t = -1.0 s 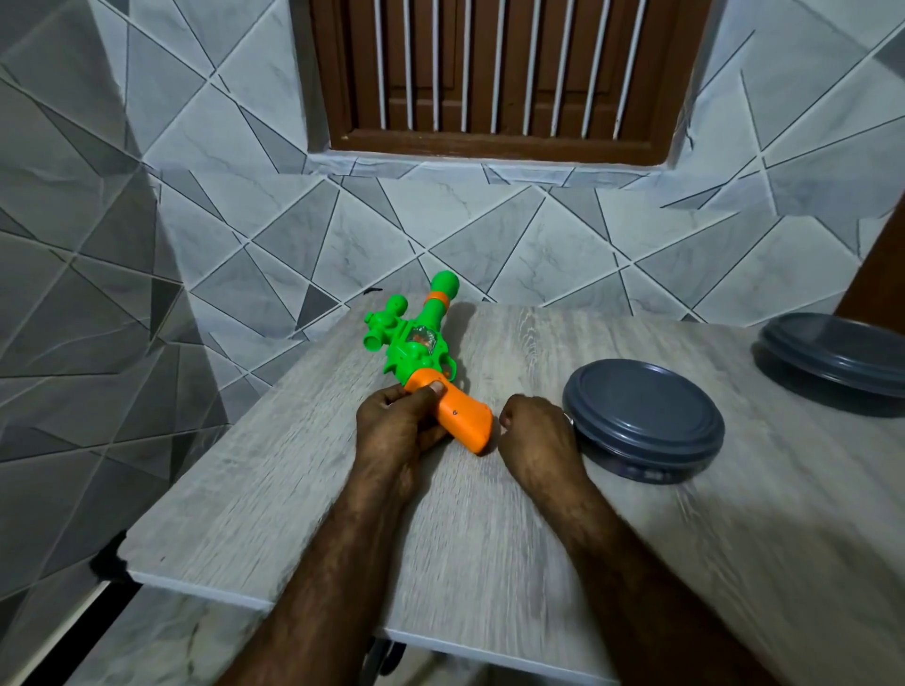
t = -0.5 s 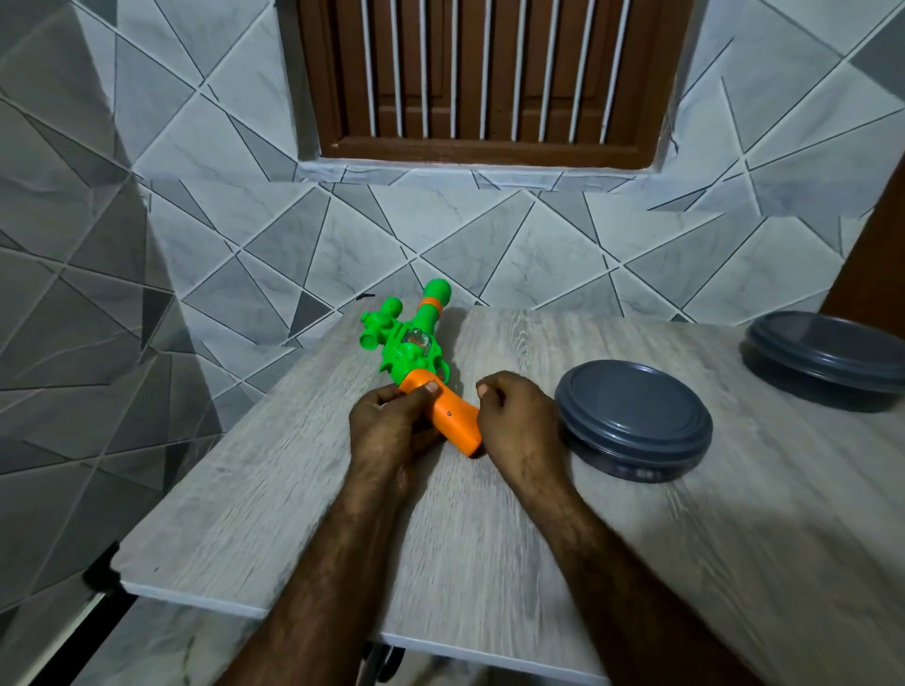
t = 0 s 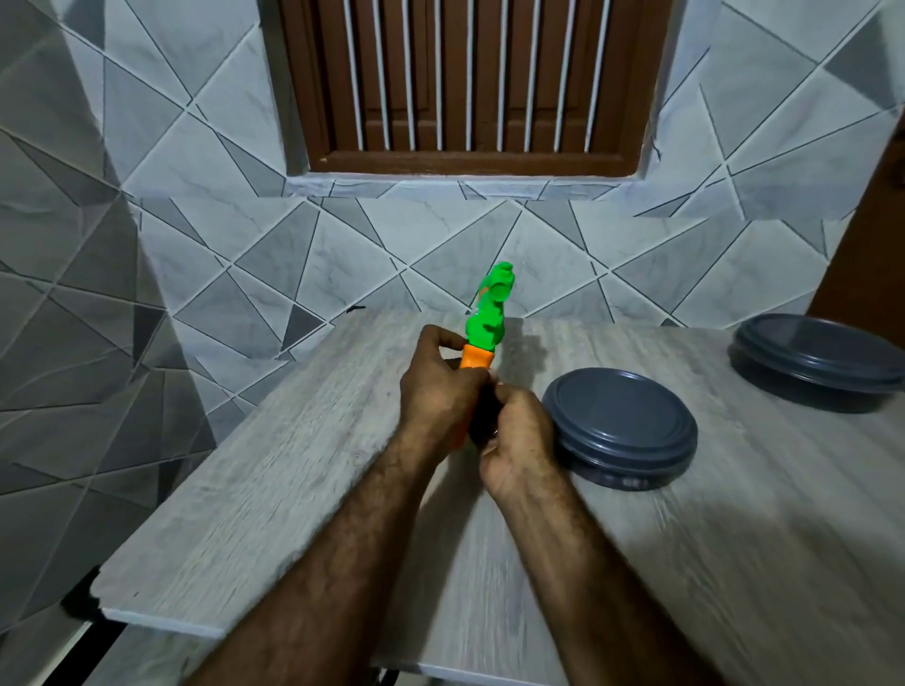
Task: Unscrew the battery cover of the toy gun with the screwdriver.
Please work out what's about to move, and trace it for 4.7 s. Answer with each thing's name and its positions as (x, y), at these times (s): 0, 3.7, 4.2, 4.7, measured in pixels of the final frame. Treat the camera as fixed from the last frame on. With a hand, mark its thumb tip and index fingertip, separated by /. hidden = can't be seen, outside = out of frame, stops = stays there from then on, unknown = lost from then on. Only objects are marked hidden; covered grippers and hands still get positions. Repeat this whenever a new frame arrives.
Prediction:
green and orange toy gun: (484, 334) (449, 347) stops
left hand: (493, 375)/(469, 347) (471, 371)/(439, 358) stops

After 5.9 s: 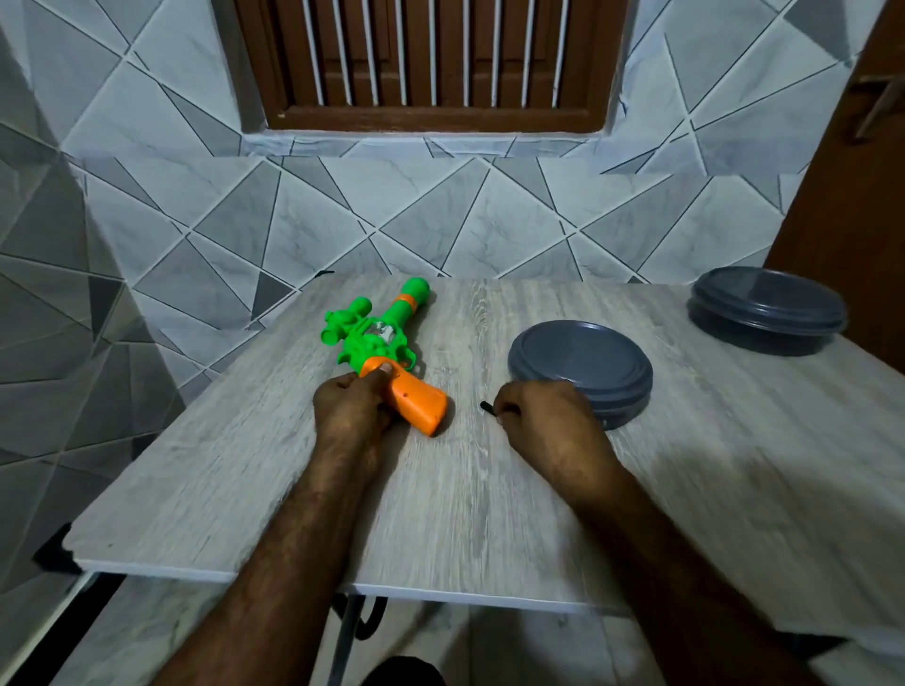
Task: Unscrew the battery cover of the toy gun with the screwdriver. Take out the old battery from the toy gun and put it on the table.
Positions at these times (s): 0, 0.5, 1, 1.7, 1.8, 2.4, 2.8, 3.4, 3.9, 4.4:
small black screwdriver: (488, 407) (491, 411) (492, 412) (488, 411) (493, 414) (525, 432) (525, 432) hidden hidden hidden
orange battery cover: (421, 405) (421, 407) (421, 411) (417, 413) (420, 412) (421, 402) (418, 399) (403, 412) (376, 430) hidden
left hand: (388, 368)/(378, 384) (387, 373)/(377, 388) (393, 375)/(378, 385) (399, 381)/(381, 386) (399, 381)/(381, 385) (398, 385)/(395, 386) (420, 381)/(400, 381) (399, 396)/(399, 384) (378, 404)/(372, 378) (396, 402)/(377, 380)
right hand: (505, 407)/(493, 403) (497, 433)/(493, 434) (506, 430)/(498, 434) (503, 407)/(491, 413) (480, 407)/(474, 405) (400, 425)/(421, 383) (394, 421)/(415, 385) (407, 433)/(419, 381) (399, 437)/(422, 386) (476, 397)/(469, 386)

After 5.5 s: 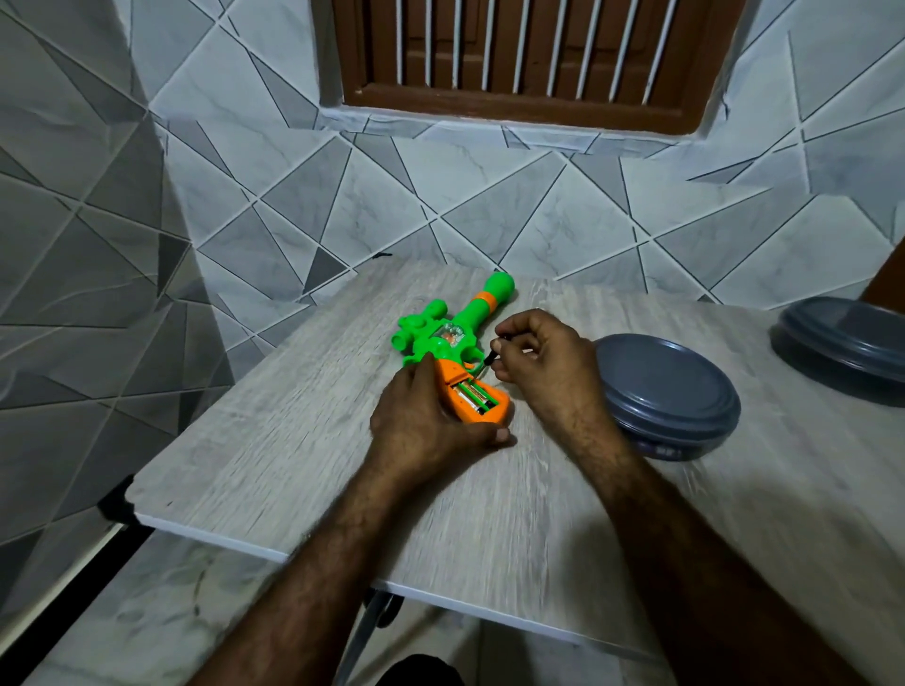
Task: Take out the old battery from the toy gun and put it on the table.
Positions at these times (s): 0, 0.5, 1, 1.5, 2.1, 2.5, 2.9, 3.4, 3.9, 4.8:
small black screwdriver: (489, 359) (478, 359) (473, 366) (462, 352) (473, 342) (468, 344) (467, 348) (466, 339) (488, 364) hidden
AA battery: (481, 392) (481, 392) (481, 392) (481, 392) (481, 392) (481, 392) (481, 392) (475, 388) (469, 380) (535, 413)
left hand: (523, 431)/(451, 369) (505, 427)/(443, 356) (500, 431)/(442, 361) (499, 428)/(443, 357) (496, 426)/(458, 361) (499, 428)/(450, 354) (503, 429)/(456, 356) (502, 429)/(462, 363) (503, 431)/(464, 366) (495, 435)/(447, 362)
right hand: (495, 342)/(497, 334) (489, 357)/(488, 340) (478, 375)/(485, 357) (471, 333)/(456, 324) (477, 317)/(456, 307) (475, 327)/(457, 318) (468, 323)/(449, 318) (472, 311)/(456, 303) (461, 388)/(481, 372) (521, 367)/(533, 367)

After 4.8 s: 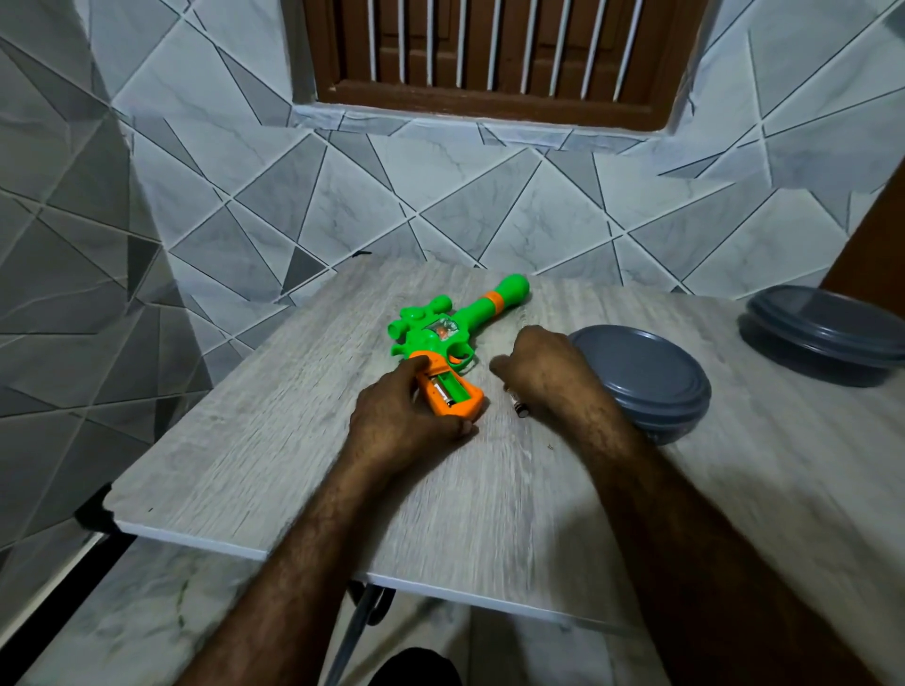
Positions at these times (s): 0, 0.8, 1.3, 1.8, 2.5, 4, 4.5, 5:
green and orange toy gun: (440, 338) (425, 341) (413, 340) (416, 341) (437, 339) (443, 339) (436, 336) (429, 336)
small black screwdriver: hidden (447, 342) (433, 349) (436, 335) (460, 351) (470, 380) (453, 368) (447, 359)
AA battery: (443, 390) (443, 390) (443, 390) (439, 386) (441, 392) (502, 425) stops
right hand: (502, 360)/(514, 360) (446, 335)/(439, 328) (434, 331)/(420, 325) (434, 305)/(419, 304) (431, 371)/(453, 367) (459, 390)/(444, 385) (444, 382)/(424, 375) (432, 369)/(429, 371)

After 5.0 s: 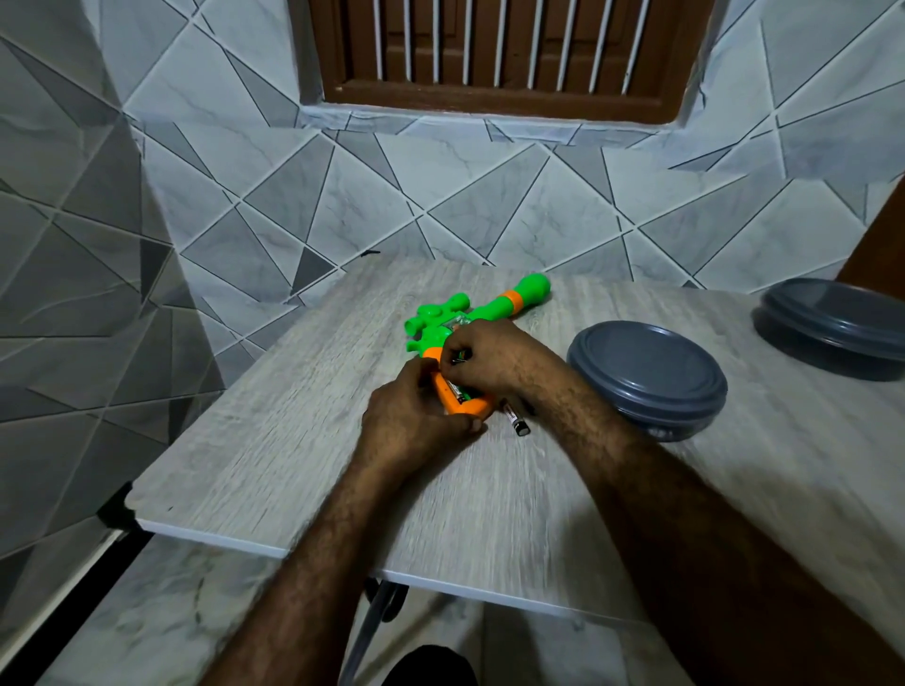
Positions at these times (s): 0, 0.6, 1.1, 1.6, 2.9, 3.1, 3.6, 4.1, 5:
small black screwdriver: (460, 356) (461, 335) (458, 335) (458, 335) (479, 364) (479, 351) (505, 349) (499, 359) (515, 426)
AA battery: (454, 387) (454, 387) (454, 387) (454, 387) (459, 386) (465, 380) (493, 391) stops
left hand: (482, 421)/(437, 357) (483, 421)/(440, 359) (481, 420)/(437, 358) (479, 419)/(437, 356) (485, 419)/(460, 381) (483, 420)/(457, 382) (469, 410)/(431, 375) (475, 400)/(434, 371) (481, 403)/(435, 372)
right hand: (445, 367)/(441, 369) (471, 332)/(456, 336) (459, 332)/(459, 322) (449, 342)/(458, 331) (457, 385)/(461, 378) (452, 365)/(473, 371) (477, 374)/(505, 359) (479, 380)/(504, 355) (484, 386)/(492, 380)

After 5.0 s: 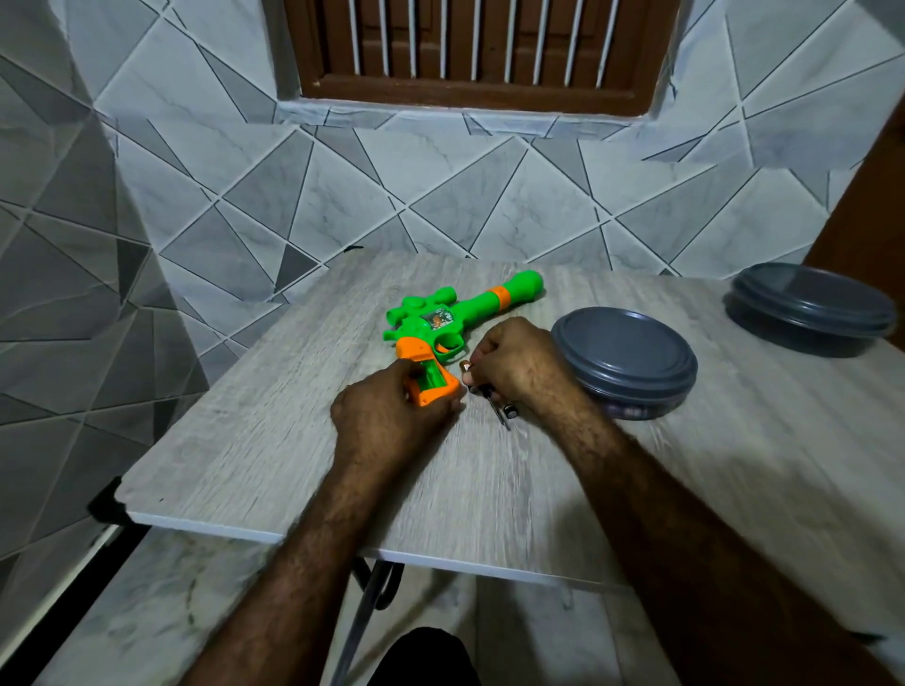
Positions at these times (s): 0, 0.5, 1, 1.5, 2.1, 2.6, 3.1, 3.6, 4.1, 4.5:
green and orange toy gun: (436, 327) (436, 326) (457, 311) stops
small black screwdriver: (498, 410) (527, 402) (617, 398) (599, 424) hidden hidden hidden hidden hidden hidden
AA battery: (515, 384) (515, 384) (515, 384) (515, 384) (515, 384) hidden hidden hidden hidden (540, 360)
AA battery: (506, 407) (506, 407) (506, 407) (506, 407) (506, 407) (506, 407) (506, 407) (506, 407) (509, 380) (536, 364)
AA battery: (467, 372) (467, 372) (467, 372) (467, 372) hidden hidden hidden hidden (498, 367) (538, 356)
left hand: (464, 389)/(420, 361) (460, 390)/(417, 356) (479, 390)/(455, 354) (484, 389)/(479, 370) (480, 365)/(471, 340) (473, 377)/(475, 356) (493, 391)/(487, 340) (496, 397)/(486, 336) (496, 367)/(485, 310) (520, 355)/(514, 280)
right hand: (467, 373)/(475, 367) (505, 366)/(511, 360) (613, 404)/(630, 401) (595, 434)/(626, 440) (523, 383)/(528, 378) (495, 369)/(511, 362) (503, 369)/(517, 350) (492, 369)/(511, 354) (491, 354)/(496, 362) (503, 336)/(511, 340)

